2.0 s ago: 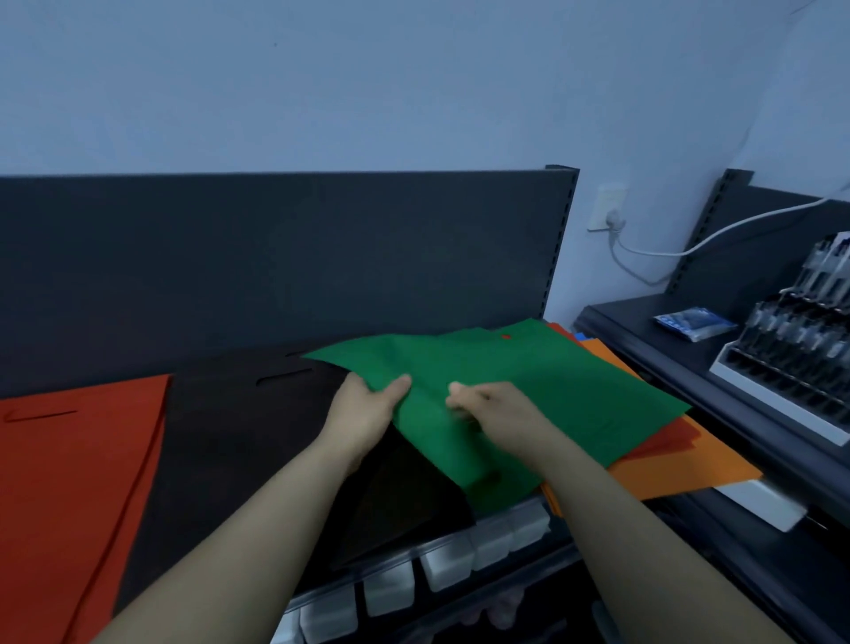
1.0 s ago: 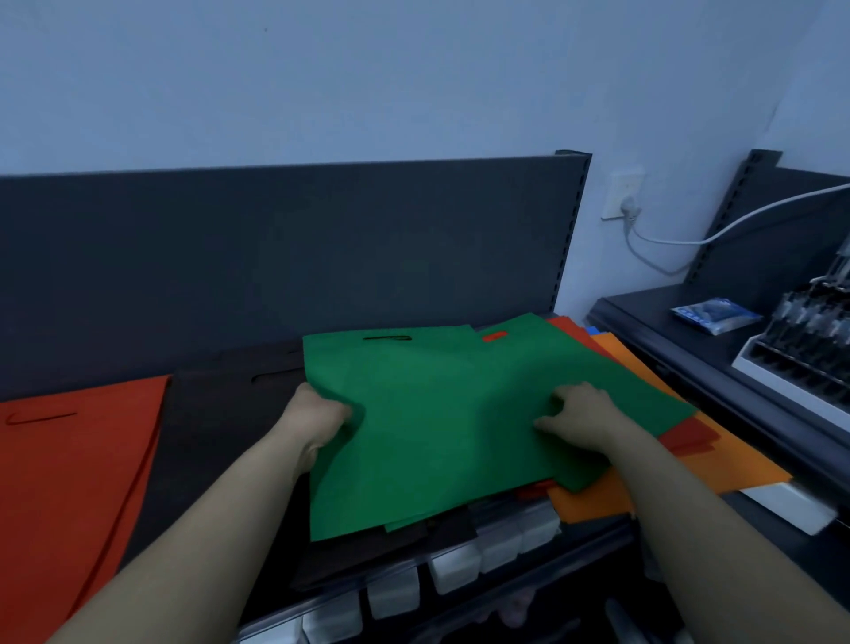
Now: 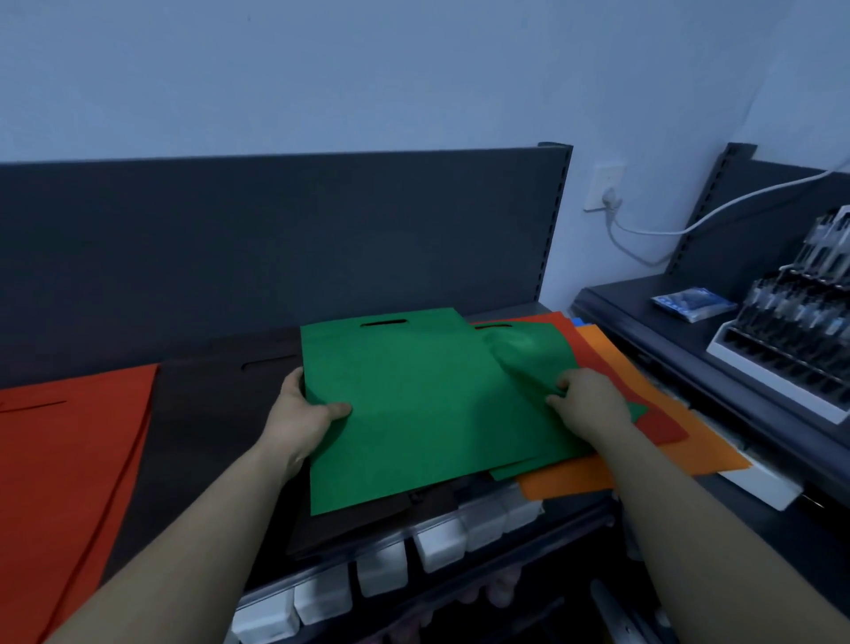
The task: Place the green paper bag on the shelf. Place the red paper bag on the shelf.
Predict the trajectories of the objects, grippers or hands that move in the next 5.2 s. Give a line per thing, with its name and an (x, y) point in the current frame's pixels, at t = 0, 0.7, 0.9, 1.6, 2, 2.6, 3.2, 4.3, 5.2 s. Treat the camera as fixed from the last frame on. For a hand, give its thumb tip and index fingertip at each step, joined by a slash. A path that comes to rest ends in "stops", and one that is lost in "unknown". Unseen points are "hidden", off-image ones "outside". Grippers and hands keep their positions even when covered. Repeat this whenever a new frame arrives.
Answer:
green bag with cut-out handle: (405, 405) (405, 405) (362, 421) hidden hidden hidden hidden hidden hidden
green bag with cut-out handle: (545, 378) (571, 294) (467, 371) (407, 403) (293, 396) outside outside outside outside
left hand: (351, 405)/(313, 368) (350, 406)/(326, 386) (337, 373)/(329, 381) (343, 380)/(321, 338) (167, 386)/(140, 350) outside unknown
right hand: (550, 395)/(565, 400) (635, 300)/(630, 313) (524, 365)/(523, 379) (472, 384)/(484, 366) (364, 358)/(364, 352) outside outside outside outside

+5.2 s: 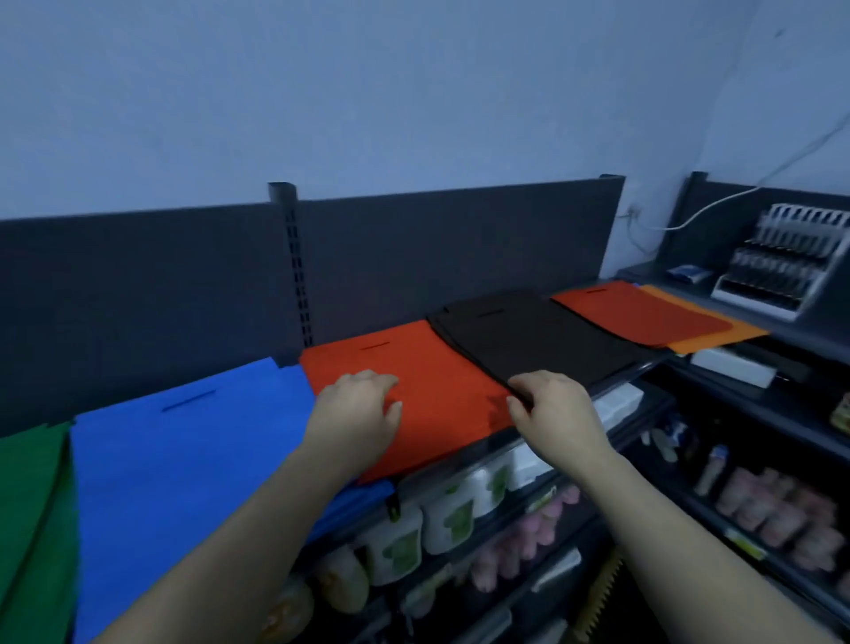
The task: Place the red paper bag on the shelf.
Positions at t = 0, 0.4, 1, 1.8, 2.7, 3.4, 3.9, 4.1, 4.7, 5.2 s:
red bags with cut-out handles: (635, 313) (635, 313) (635, 313) (611, 334) (605, 333) (611, 312) (594, 258) (565, 247) (469, 291) (477, 316)
left hand: (399, 396)/(396, 369) (524, 370)/(517, 352) (573, 306)/(569, 298) (598, 314)/(581, 313) (590, 311)/(571, 308) (601, 304)/(575, 301) (577, 272)/(564, 270) (544, 269)/(533, 265) (433, 315)/(431, 324) (432, 350)/(431, 359)
right hand: (511, 396)/(510, 380) (617, 367)/(612, 356) (640, 318)/(638, 314) (642, 317)/(637, 312) (648, 317)/(656, 314) (661, 291)/(651, 285) (645, 241)/(636, 234) (618, 226)/(610, 220) (513, 269)/(503, 266) (506, 277)/(491, 266)

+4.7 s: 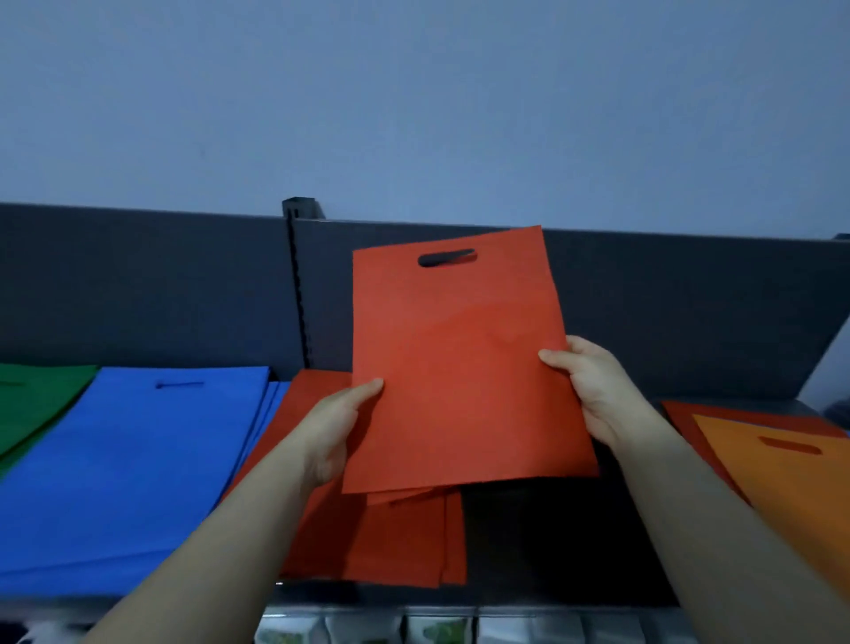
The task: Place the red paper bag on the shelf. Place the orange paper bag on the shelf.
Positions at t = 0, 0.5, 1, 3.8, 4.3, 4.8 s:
red bags with cut-out handles: (461, 365) (445, 404) (402, 408) (327, 462) stops
orange bags with cut-out handles: (797, 485) (797, 485) (797, 485) (792, 445) (624, 434) (383, 446)
left hand: (389, 382)/(397, 391) (380, 426)/(388, 435) (326, 399)/(322, 376) (763, 397)/(762, 403) (583, 401)/(579, 386) (297, 468)/(275, 427)
right hand: (537, 353)/(528, 345) (500, 364)/(484, 342) (488, 373)/(487, 363) outside (732, 422)/(737, 428) (479, 405)/(475, 404)

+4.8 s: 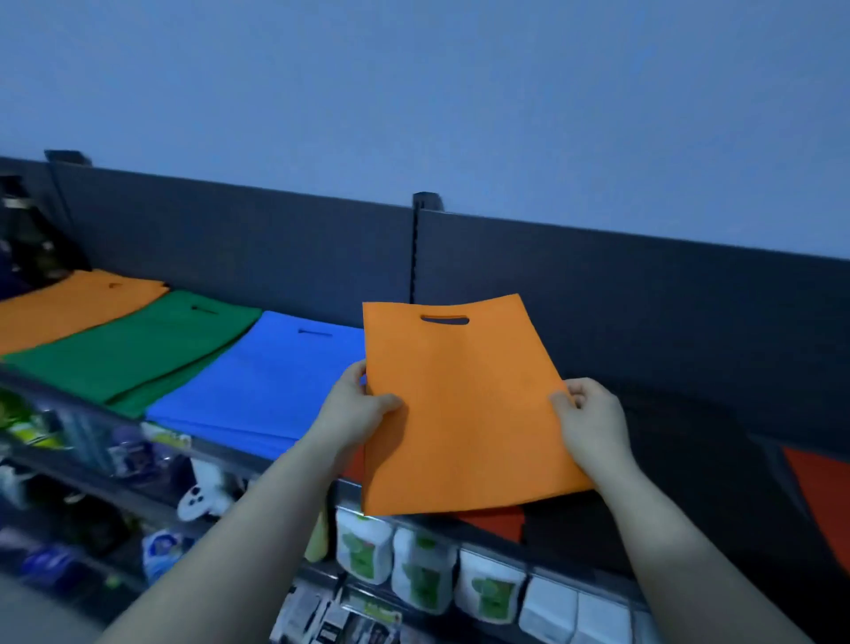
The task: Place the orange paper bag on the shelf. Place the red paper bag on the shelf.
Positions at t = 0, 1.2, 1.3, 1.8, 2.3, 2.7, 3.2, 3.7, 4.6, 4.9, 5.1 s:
orange bags with cut-out handles: (465, 409) (141, 338) (132, 339) (99, 338) (104, 341) (109, 326) (109, 326) hidden hidden hidden hidden
left hand: (397, 400)/(385, 367) (23, 318)/(18, 314) (17, 315)/(7, 310) outside outside (43, 294)/(62, 283) (136, 331)/(159, 327) (272, 386)/(297, 370) (545, 424)/(560, 411) (646, 463)/(655, 450) (731, 491)/(728, 480)
right hand: (557, 388)/(554, 388) (186, 295)/(185, 302) (177, 297)/(175, 304) (118, 305)/(117, 309) (77, 317)/(87, 320) (96, 321)/(118, 319) (171, 371)/(204, 364) (319, 455)/(350, 445) (641, 504)/(666, 497) (767, 544)/(786, 544) outside

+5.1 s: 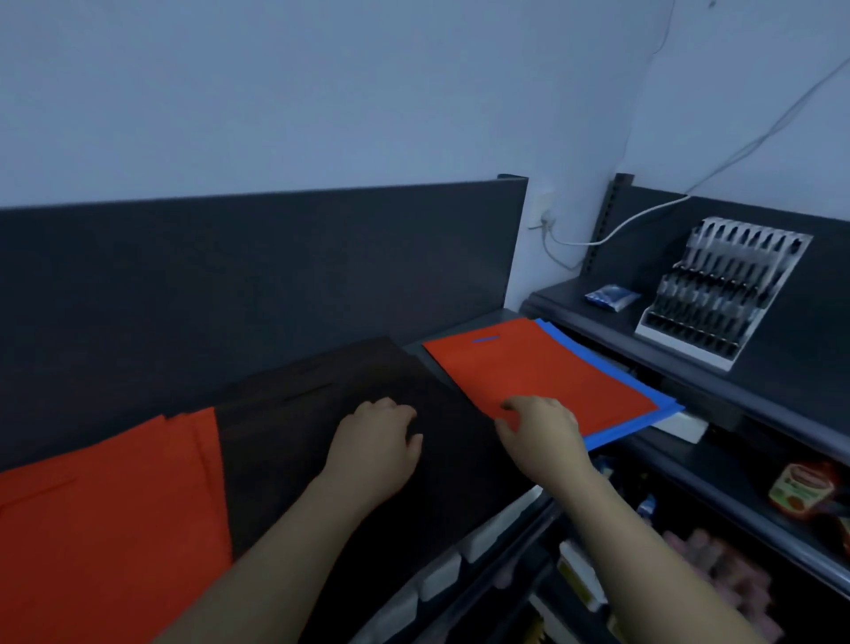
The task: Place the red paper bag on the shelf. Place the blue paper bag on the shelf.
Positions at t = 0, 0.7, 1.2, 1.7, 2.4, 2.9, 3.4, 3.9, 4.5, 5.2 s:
red bags with cut-out handles: (531, 376) (531, 376) (517, 389) (501, 385) (505, 295) (376, 367) (176, 490) (140, 539) (46, 522) (46, 522)
blue bags with cut-out handles: (637, 414) (637, 414) (637, 414) (637, 414) (637, 414) (637, 414) (637, 414) (637, 414) (637, 414) (527, 391)
left hand: (421, 424)/(414, 412) (476, 391)/(460, 399) (490, 395)/(486, 392) (496, 388)/(476, 374) (498, 320)/(493, 312) (338, 405)/(328, 392) outside outside (312, 439)/(300, 413) (507, 401)/(504, 409)
right hand: (501, 416)/(504, 411) (548, 387)/(550, 380) (548, 388)/(553, 372) (577, 378)/(582, 376) (626, 268)/(616, 250) (487, 334)/(477, 316) (246, 495)/(246, 467) (172, 585)/(191, 532) (439, 422)/(443, 402) (564, 401)/(560, 400)

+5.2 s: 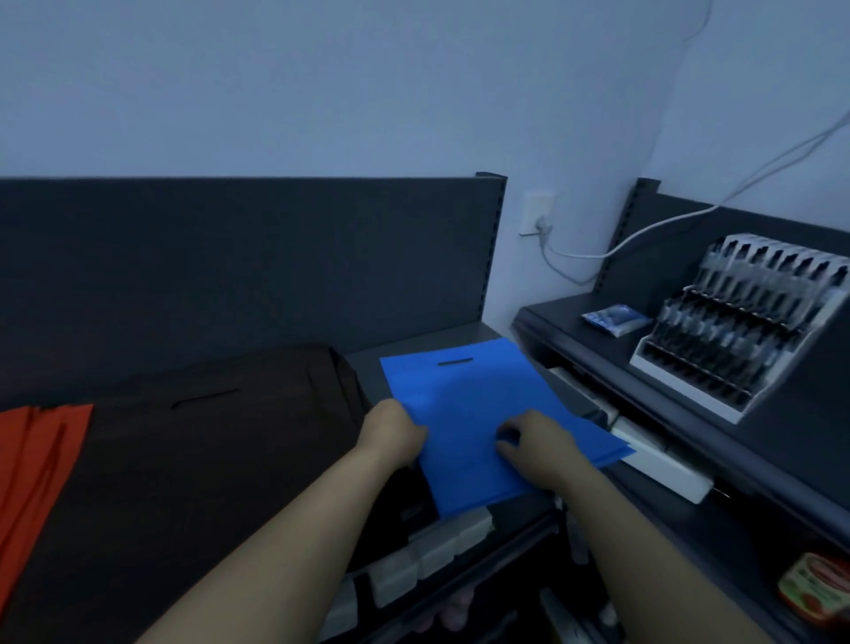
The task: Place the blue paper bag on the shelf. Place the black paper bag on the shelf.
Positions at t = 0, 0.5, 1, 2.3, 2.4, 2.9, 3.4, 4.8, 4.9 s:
blue bags with cut-out handles: (478, 418) (483, 426) (461, 384) (22, 580) outside outside hidden outside outside
left hand: (421, 432)/(410, 441) (442, 424)/(436, 416) (428, 362)/(422, 330) outside outside outside unknown
right hand: (495, 440)/(496, 437) (506, 431)/(531, 411) (536, 381)/(564, 387) (157, 502)/(216, 476) (127, 519)/(193, 487) outside outside outside outside/(55, 477)

